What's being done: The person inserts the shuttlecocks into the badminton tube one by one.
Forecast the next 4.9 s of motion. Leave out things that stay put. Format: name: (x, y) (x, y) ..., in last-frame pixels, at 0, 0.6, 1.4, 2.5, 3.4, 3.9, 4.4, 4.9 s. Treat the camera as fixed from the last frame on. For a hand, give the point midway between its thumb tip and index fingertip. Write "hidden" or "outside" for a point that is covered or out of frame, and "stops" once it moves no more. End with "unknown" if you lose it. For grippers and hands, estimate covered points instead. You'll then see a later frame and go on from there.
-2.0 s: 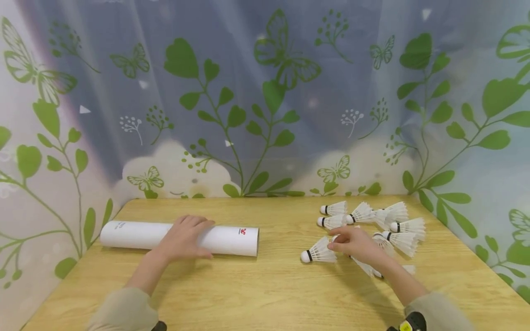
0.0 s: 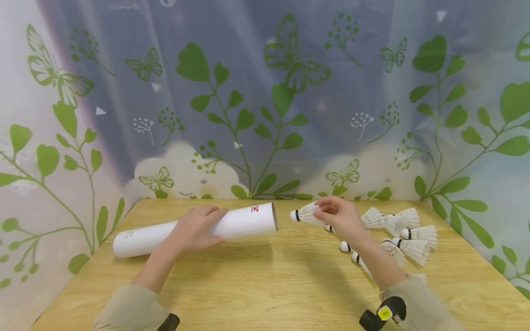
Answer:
white feather shuttlecock: (308, 214) (285, 215) (284, 218) hidden hidden hidden hidden hidden
right hand: (312, 207) (285, 213) (284, 218) (284, 219) (339, 221) (387, 231) (423, 252) (414, 266)

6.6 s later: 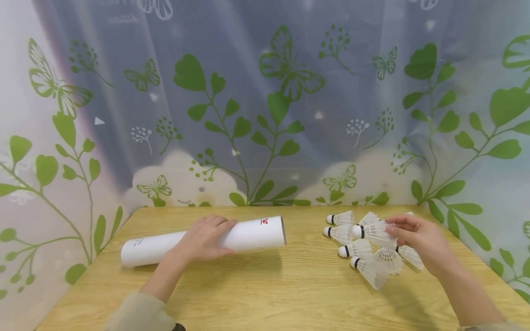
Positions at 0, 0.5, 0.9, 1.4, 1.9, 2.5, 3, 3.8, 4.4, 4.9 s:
white feather shuttlecock: (375, 233) (338, 232) (311, 229) (293, 231) (289, 233) hidden hidden hidden hidden hidden
right hand: (378, 221) (341, 219) (315, 218) (294, 224) (288, 225) (283, 228) (282, 231) (320, 226) (365, 236) (375, 256)

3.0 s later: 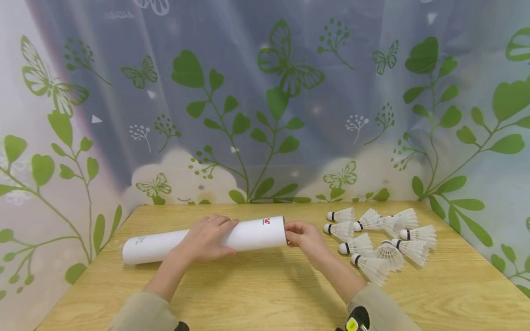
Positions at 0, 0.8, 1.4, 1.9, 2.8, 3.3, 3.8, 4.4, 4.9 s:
white feather shuttlecock: (370, 267) (370, 267) (370, 267) (370, 267) (383, 261) (369, 246) (350, 242) (327, 233) (305, 228)
left hand: (239, 233) (240, 231) (240, 231) (240, 232) (239, 233) (240, 233) (241, 232) (246, 232) (251, 232)
right hand: (282, 228) (319, 223) (366, 232) (376, 252) (383, 248) (371, 232) (353, 228) (331, 219) (306, 218)

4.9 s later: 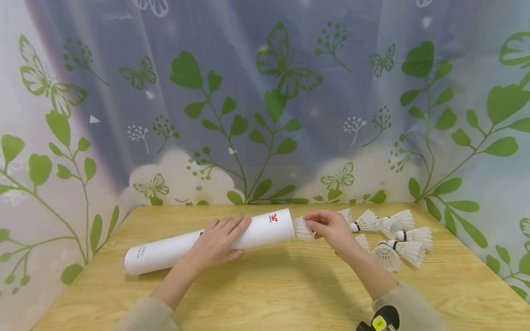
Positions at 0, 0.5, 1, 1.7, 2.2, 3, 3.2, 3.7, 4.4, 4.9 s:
right hand: (304, 219) (295, 217) (292, 219) (287, 220) (289, 220) (344, 218) (355, 221) (365, 229) (359, 239) (360, 234)

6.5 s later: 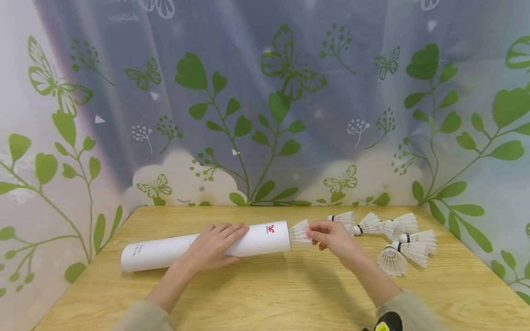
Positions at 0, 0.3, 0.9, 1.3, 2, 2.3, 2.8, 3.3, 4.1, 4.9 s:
right hand: (304, 227) (299, 229) (294, 231) (290, 231) (288, 234) (292, 234) (324, 229) (362, 227) (395, 244) (389, 247)

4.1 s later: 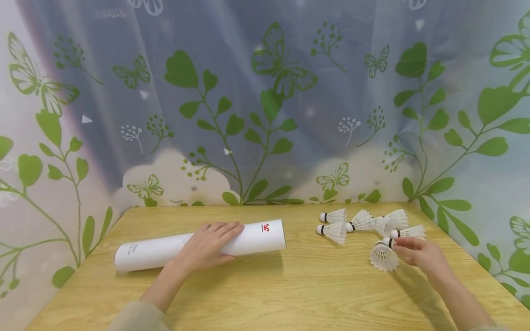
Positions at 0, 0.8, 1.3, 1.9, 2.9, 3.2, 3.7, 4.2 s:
white feather shuttlecock: (383, 256) (380, 256) (374, 256) (347, 247) (300, 233) (293, 234) (289, 235) (287, 235)
right hand: (386, 240) (380, 243) (375, 243) (350, 235) (305, 222) (295, 225) (292, 228) (287, 228)

